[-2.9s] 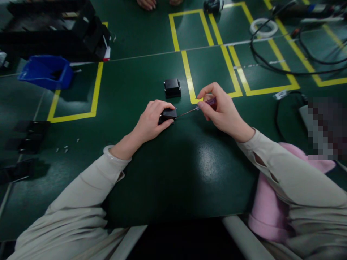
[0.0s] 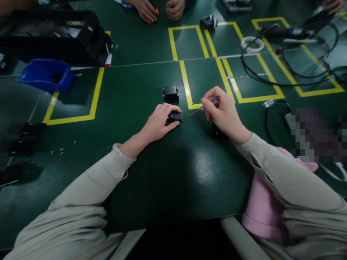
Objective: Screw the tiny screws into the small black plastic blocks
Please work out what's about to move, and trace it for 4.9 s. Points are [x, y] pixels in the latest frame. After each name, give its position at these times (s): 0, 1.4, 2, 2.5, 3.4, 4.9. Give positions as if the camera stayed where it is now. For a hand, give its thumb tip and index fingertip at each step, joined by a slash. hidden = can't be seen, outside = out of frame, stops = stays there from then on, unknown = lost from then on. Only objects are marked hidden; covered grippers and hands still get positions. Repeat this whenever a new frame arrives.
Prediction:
right hand: [198, 98]/[206, 103] [204, 104]/[208, 108] [204, 101]/[210, 108] [203, 103]/[206, 106] stops

